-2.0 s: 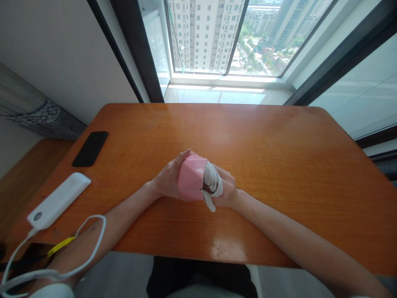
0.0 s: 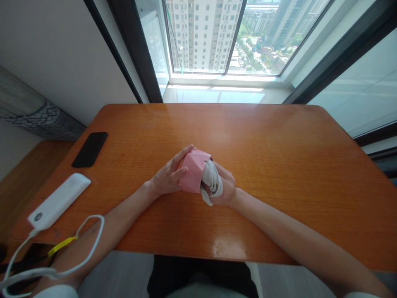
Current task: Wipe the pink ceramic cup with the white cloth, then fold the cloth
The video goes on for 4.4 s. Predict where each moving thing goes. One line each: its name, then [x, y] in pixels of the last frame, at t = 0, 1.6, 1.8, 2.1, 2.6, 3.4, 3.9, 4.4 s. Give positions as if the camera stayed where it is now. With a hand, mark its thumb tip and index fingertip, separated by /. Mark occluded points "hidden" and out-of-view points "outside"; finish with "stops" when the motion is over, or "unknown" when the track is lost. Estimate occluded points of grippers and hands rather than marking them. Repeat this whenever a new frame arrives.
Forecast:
pink faceted ceramic cup: [194, 171] [191, 176] [190, 176] [191, 175] [187, 177] [192, 173] [192, 173] hidden
white cloth: [212, 180] [212, 182] [211, 182] [210, 181] [206, 186] [211, 181] stops
left hand: [195, 187]/[186, 172] [192, 205]/[190, 153] [190, 206]/[189, 151] [189, 205]/[191, 148] [176, 191]/[204, 166] [197, 193]/[184, 158] [196, 195]/[189, 159] unknown
right hand: [200, 184]/[199, 182] [199, 188]/[200, 186] [199, 188]/[200, 186] [201, 186]/[198, 184] [196, 193]/[197, 188] [200, 188]/[198, 182] [203, 184]/[200, 182] [200, 188]/[199, 185]

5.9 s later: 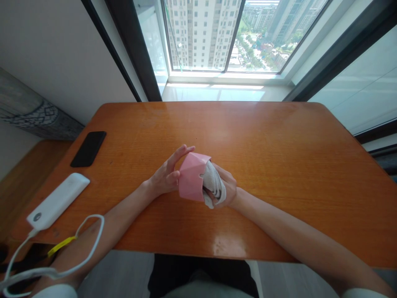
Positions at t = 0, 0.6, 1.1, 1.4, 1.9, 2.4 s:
left hand: [190, 186]/[185, 154] [189, 191]/[188, 184] [188, 210]/[189, 158] [180, 205]/[197, 159] [170, 186]/[197, 150] [194, 189]/[188, 175]
right hand: [203, 194]/[196, 181] [200, 192]/[196, 184] [203, 201]/[197, 187] [198, 200]/[193, 187] [201, 196]/[194, 182] [203, 189]/[198, 179]

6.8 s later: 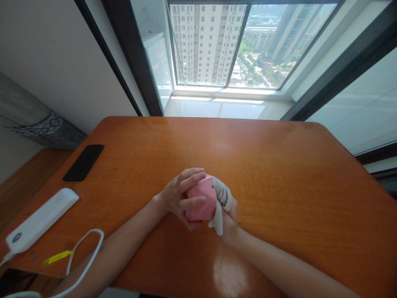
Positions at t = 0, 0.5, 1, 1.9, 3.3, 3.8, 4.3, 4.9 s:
pink faceted ceramic cup: [202, 198] [194, 191] [205, 184] [199, 186] [196, 187] [201, 183] stops
white cloth: [221, 199] [211, 200] [225, 187] [220, 193] [218, 194] [223, 191] [222, 192] [220, 194]
left hand: [202, 226]/[205, 203] [191, 202]/[202, 169] [204, 214]/[204, 168] [198, 213]/[200, 158] [201, 216]/[199, 160] [201, 220]/[197, 158] [203, 213]/[195, 156] [196, 222]/[197, 156]
right hand: [209, 197]/[200, 191] [203, 204]/[197, 200] [215, 182]/[208, 184] [210, 192]/[202, 184] [208, 193]/[202, 193] [212, 190]/[208, 197] unknown

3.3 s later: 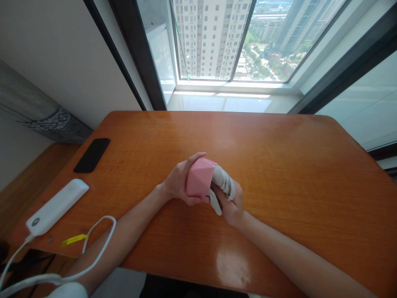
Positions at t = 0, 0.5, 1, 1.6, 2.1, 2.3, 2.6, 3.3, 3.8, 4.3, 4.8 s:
pink faceted ceramic cup: [200, 178] [205, 174] [205, 176] [203, 175] [208, 174] [205, 177] [198, 180] [210, 172] [209, 176] [208, 178] [205, 179]
white cloth: [223, 185] [228, 182] [226, 183] [224, 184] [229, 180] [227, 183] [218, 190] [230, 176] [229, 179] [228, 181] hidden
left hand: [205, 206]/[203, 152] [205, 210]/[202, 149] [207, 204]/[200, 148] [201, 212]/[201, 148] [208, 199]/[205, 155] [204, 204]/[201, 151] [197, 208]/[205, 157] [208, 193]/[207, 154] [210, 201]/[207, 152] [207, 206]/[206, 154] [207, 206]/[206, 156]

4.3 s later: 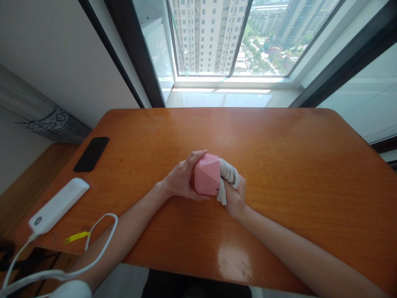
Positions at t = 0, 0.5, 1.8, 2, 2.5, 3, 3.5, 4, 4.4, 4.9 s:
left hand: [208, 202]/[206, 150] [207, 202]/[205, 152] [210, 199]/[201, 149] [209, 194]/[200, 148] [209, 200]/[203, 144] [205, 202]/[207, 147] [210, 196]/[202, 149] [207, 203]/[205, 146] [204, 200]/[212, 155] [211, 199]/[199, 148]

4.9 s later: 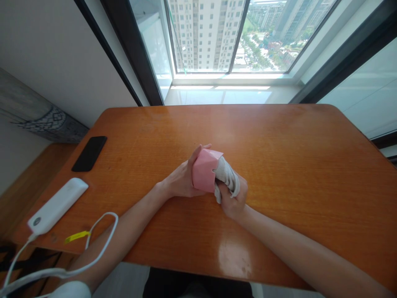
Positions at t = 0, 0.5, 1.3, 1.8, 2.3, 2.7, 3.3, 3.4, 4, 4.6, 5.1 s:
pink faceted ceramic cup: [205, 170] [206, 169] [202, 172] [204, 170] [205, 173] [201, 175] [197, 179] [196, 179] [196, 179] [198, 178] [207, 177]
white cloth: [226, 175] [226, 175] [223, 177] [225, 177] [227, 177] [222, 182] [212, 190] [210, 190] [210, 190] [215, 187] [231, 178]
left hand: [210, 197]/[198, 146] [210, 195]/[200, 145] [204, 198]/[214, 161] [202, 208]/[201, 142] [208, 197]/[198, 145] [203, 207]/[214, 164] [192, 179]/[215, 172] [193, 177]/[215, 172] [193, 174]/[207, 180] [183, 174]/[209, 166] [208, 194]/[200, 178]
right hand: [218, 178]/[212, 183] [217, 175]/[213, 181] [216, 179]/[208, 176] [216, 180]/[209, 180] [218, 178]/[210, 170] [214, 184]/[205, 179] [208, 195]/[203, 198] [206, 196]/[202, 200] [207, 194]/[206, 195] [209, 189]/[202, 187] [220, 178]/[215, 162]

